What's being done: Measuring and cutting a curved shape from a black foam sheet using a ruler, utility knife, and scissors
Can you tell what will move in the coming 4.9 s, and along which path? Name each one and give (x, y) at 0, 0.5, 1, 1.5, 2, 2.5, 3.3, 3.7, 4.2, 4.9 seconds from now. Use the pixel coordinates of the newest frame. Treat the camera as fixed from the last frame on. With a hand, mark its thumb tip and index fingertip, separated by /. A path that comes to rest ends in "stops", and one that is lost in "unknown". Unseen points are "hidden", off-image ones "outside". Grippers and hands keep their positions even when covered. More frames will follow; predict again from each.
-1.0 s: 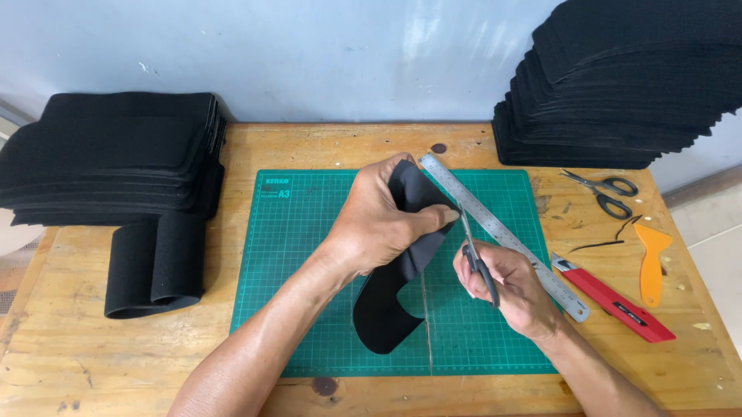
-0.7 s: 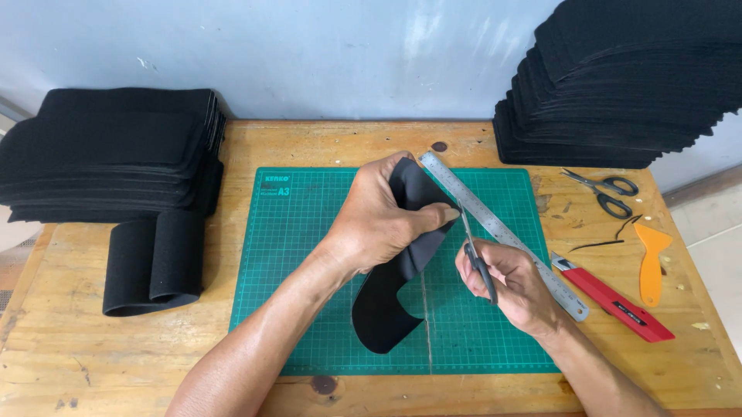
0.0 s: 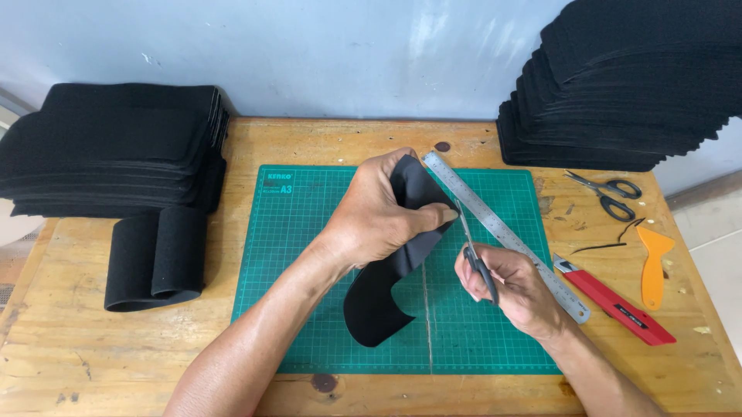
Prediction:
curved black foam piece: (400, 257) (396, 251) (411, 248) (419, 253) (417, 262) (416, 262) (420, 264) (419, 264) (419, 262) (410, 257)
scissors with dark gray handles: (473, 253) (475, 252) (519, 229) (496, 248) (483, 252) (481, 249) (481, 251) stops
left hand: (444, 205)/(426, 197) (441, 204)/(422, 196) (451, 183)/(406, 182) (460, 196)/(416, 189) (464, 208)/(421, 196) (463, 206)/(423, 197) (458, 202)/(435, 196) (463, 198)/(440, 191) (455, 202)/(433, 196) (445, 208)/(429, 194)
right hand: (463, 280)/(469, 299) (471, 279)/(474, 298) (513, 256)/(500, 268) (496, 273)/(486, 284) (482, 273)/(470, 279) (469, 271)/(471, 282) (471, 270)/(461, 282) (470, 274)/(462, 285) (468, 268)/(466, 289) (466, 277)/(470, 297)

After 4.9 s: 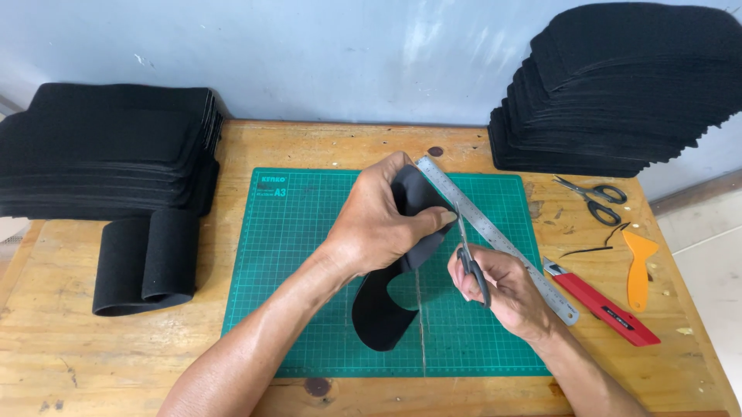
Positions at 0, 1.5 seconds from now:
curved black foam piece: (405, 259) (388, 257)
left hand: (439, 212)/(423, 197) (438, 211)/(401, 194)

